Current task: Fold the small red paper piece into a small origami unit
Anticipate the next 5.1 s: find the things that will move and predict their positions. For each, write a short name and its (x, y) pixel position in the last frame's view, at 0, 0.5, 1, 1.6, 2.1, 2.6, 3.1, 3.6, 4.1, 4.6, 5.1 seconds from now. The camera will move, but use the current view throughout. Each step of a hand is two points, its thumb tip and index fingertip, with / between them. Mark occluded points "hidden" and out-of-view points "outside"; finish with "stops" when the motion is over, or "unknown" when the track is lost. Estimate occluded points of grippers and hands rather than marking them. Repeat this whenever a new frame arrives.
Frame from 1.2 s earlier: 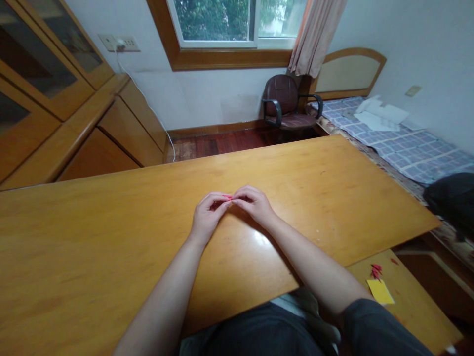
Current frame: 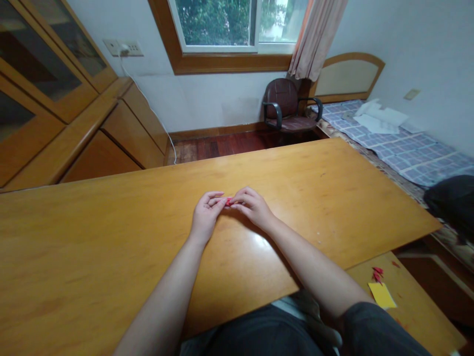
left hand: (225, 200)/(222, 195) (228, 202)/(224, 196) (231, 205)/(232, 202) (230, 205)/(231, 204) (227, 203)/(226, 205) (229, 203)/(223, 199) (230, 203)/(227, 200) stops

